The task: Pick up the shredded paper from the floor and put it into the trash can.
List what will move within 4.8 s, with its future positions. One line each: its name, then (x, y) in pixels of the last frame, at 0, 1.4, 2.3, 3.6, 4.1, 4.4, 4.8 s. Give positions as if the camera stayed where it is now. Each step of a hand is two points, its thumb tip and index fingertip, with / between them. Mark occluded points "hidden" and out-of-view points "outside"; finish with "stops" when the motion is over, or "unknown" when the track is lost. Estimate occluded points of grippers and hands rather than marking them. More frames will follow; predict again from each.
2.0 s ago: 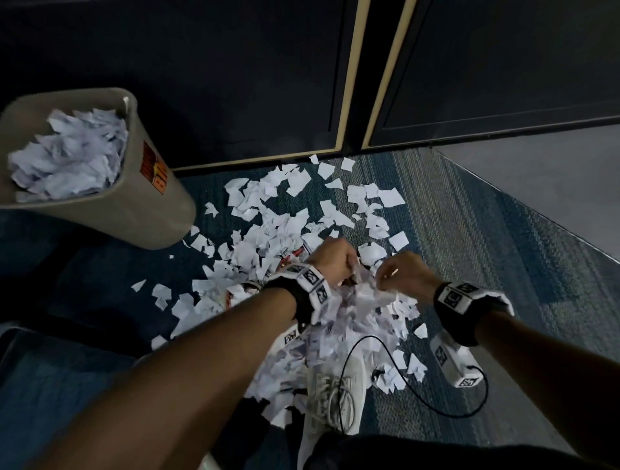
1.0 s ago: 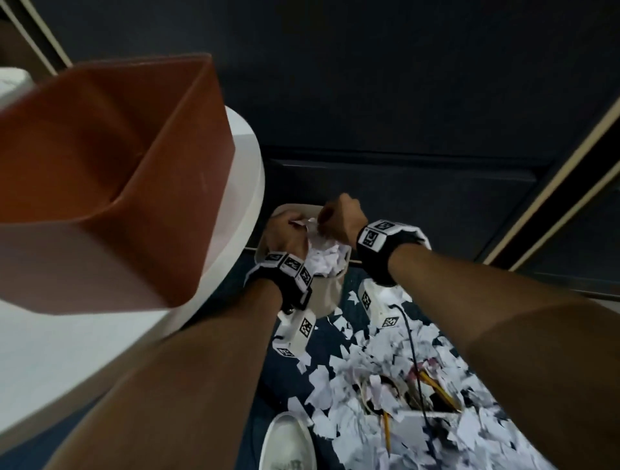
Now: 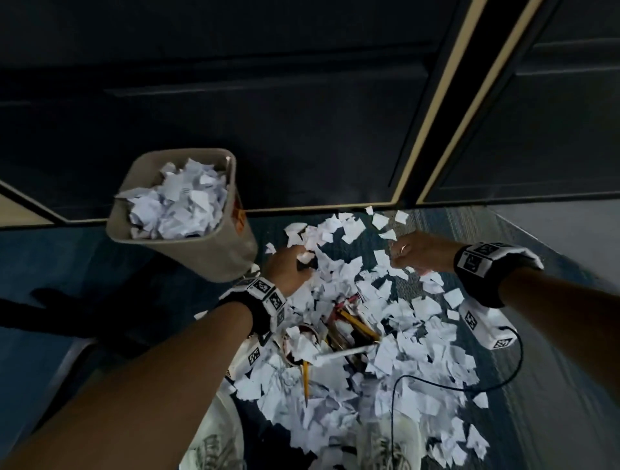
handful of white paper scraps: (334, 237) (321, 244) (316, 271) (275, 180) (184, 180) (186, 183) hidden
left hand: (312, 268)/(305, 251) (304, 259)/(312, 256) (310, 275)/(309, 273) (259, 186)/(254, 172) (163, 181)/(160, 167) (186, 185)/(175, 173) (196, 209)/(178, 180)
right hand: (391, 264)/(393, 256) (344, 241)/(330, 241) (337, 273)/(331, 277) (290, 199)/(291, 189) (178, 190)/(193, 187) (214, 187)/(207, 170) (197, 204)/(205, 196)

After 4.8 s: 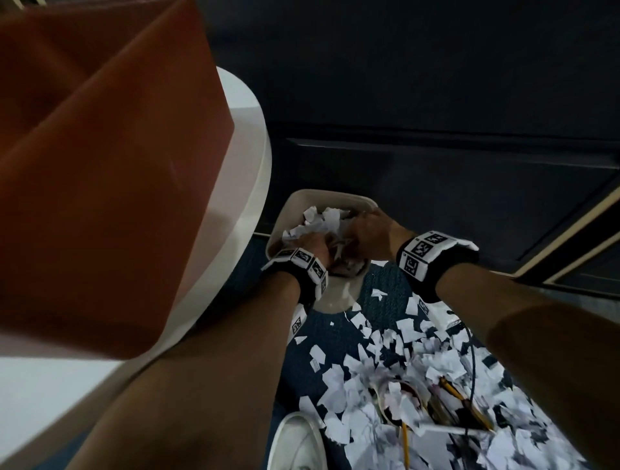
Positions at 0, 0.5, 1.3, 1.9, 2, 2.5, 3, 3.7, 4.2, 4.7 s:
left hand: (339, 249)/(326, 220) (338, 266)/(336, 236) (337, 234)/(337, 231) (344, 335)/(348, 340) (320, 341)/(321, 335) (300, 353)/(307, 349) (344, 333)/(333, 319) (301, 343)/(304, 342) (351, 338)/(353, 341) (335, 333)/(339, 337)
right hand: (344, 246)/(348, 239) (356, 237)/(351, 237) (372, 242)/(366, 238) (414, 317)/(423, 321) (414, 322)/(421, 325) (401, 318)/(408, 323) (376, 323)/(366, 309) (354, 316)/(358, 304) (366, 343)/(363, 344) (359, 328)/(358, 331)

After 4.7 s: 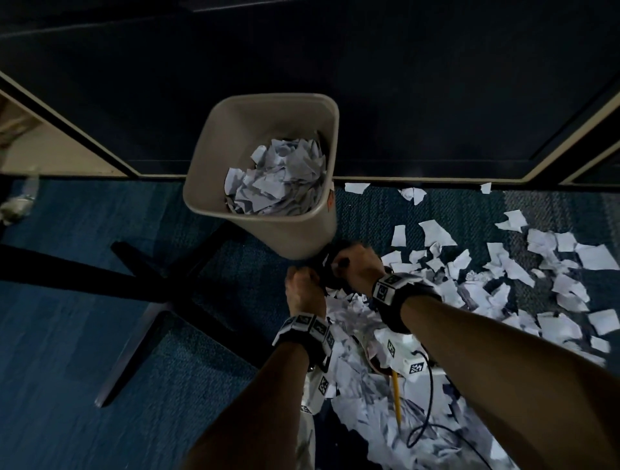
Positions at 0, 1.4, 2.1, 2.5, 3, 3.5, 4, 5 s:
handful of white paper scraps: hidden (442, 291) (465, 299) (447, 265) (418, 259) (440, 209) (290, 113) hidden
left hand: (309, 280)/(315, 284) (401, 291)/(409, 293) (437, 307)/(430, 292) (396, 258)/(395, 239) (409, 278)/(411, 264) (411, 214)/(411, 210) (256, 122)/(250, 119) (389, 214)/(396, 217)
right hand: (336, 271)/(336, 273) (508, 307)/(496, 302) (490, 329)/(489, 315) (517, 267)/(516, 256) (424, 280)/(419, 267) (454, 234)/(466, 210) (315, 126)/(325, 118) (443, 194)/(439, 196)

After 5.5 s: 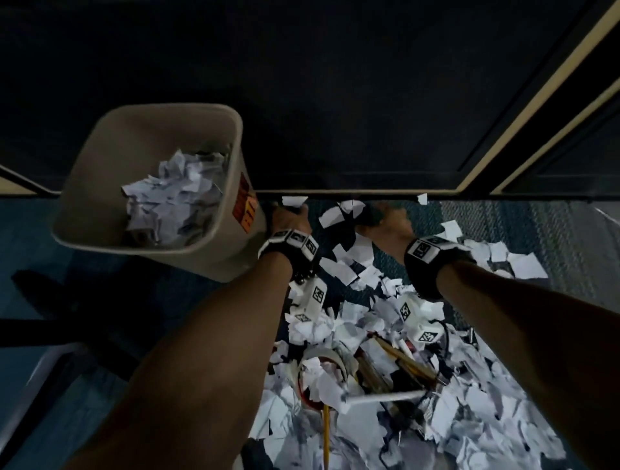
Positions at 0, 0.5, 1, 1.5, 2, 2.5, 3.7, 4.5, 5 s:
handful of white paper scraps: (344, 242) (339, 224) (351, 226) (357, 248) (351, 279) (343, 287) (155, 185) hidden hidden
left hand: (303, 206)/(286, 207) (319, 213)/(320, 215) (362, 221)/(333, 206) (346, 233)/(347, 234) (344, 293)/(338, 254) (336, 283)/(332, 284) (99, 148)/(111, 120) (436, 395)/(432, 391) (331, 387)/(324, 371)
right hand: (352, 224)/(367, 212) (372, 237)/(361, 235) (416, 197)/(420, 205) (368, 235)/(367, 234) (362, 301)/(354, 254) (354, 285)/(351, 279) (207, 151)/(205, 146) (509, 424)/(515, 360) (468, 421)/(470, 393)

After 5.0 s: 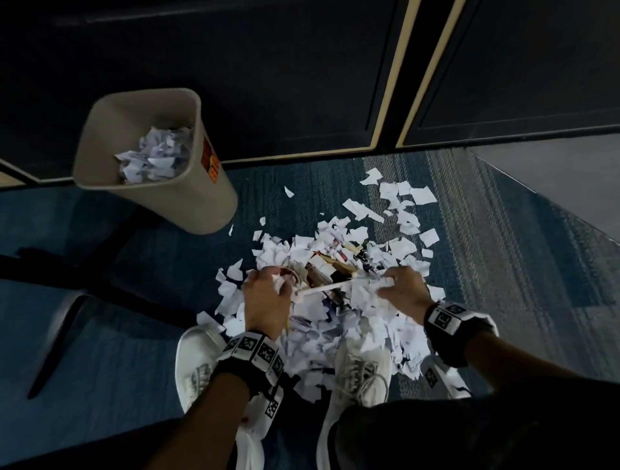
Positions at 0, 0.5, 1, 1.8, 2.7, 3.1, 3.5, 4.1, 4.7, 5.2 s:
yellow pencil: (290, 318) (290, 318) (290, 318) (290, 318) (290, 318) (290, 318) (290, 318) (290, 318) (290, 318) (306, 295)
handful of white paper scraps: hidden hidden (282, 250) (287, 260) (144, 113) (157, 147) hidden hidden hidden hidden
left hand: (286, 280)/(282, 273) (305, 343)/(272, 306) (243, 284)/(256, 274) (282, 261)/(285, 261) (117, 91)/(113, 92) (105, 106)/(111, 100) (183, 111)/(189, 109) (261, 271)/(261, 273) (268, 283)/(263, 288) (291, 268)/(279, 266)
right hand: (380, 291)/(383, 277) (354, 297)/(340, 266) (350, 236)/(351, 226) (301, 263)/(295, 257) (177, 120)/(182, 114) (171, 113)/(165, 108) (227, 117)/(222, 121) (342, 257)/(345, 255) (353, 280)/(354, 275) (333, 249)/(332, 253)

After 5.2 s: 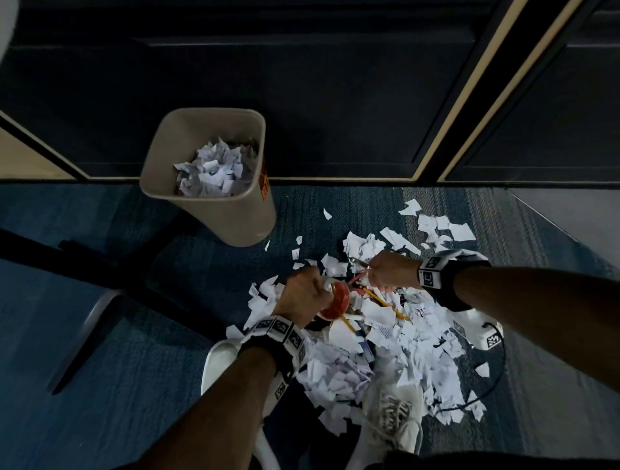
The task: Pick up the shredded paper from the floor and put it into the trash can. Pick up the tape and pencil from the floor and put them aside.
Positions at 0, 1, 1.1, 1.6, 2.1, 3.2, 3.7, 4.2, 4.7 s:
roll of tape with red core: (332, 299) (333, 308) (336, 309) (352, 324) (353, 304) (316, 204) (331, 216) (338, 222) (312, 182)
yellow pencil: (347, 324) hidden hidden hidden hidden (292, 172) (312, 162) stops
yellow pencil: (385, 303) (386, 308) (379, 300) (354, 266) (343, 269) (366, 208) (374, 204) (373, 199) (373, 199)
pale yellow pen: hidden (369, 294) (371, 295) (348, 265) (340, 268) (362, 204) (369, 203) (360, 206) (360, 206)
left hand: (331, 293)/(321, 291) (326, 300)/(321, 290) (328, 302)/(325, 296) (341, 316)/(356, 299) (348, 303)/(349, 295) (318, 192)/(309, 206) (314, 228)/(315, 226) (322, 206)/(323, 216) (305, 203)/(315, 190)
right hand: (373, 278)/(373, 283) (384, 305)/(386, 299) (389, 303)/(389, 303) (367, 276)/(362, 275) (355, 274)/(356, 271) (356, 215)/(357, 224) (371, 220)/(373, 222) (359, 222)/(350, 228) (382, 219)/(382, 224)

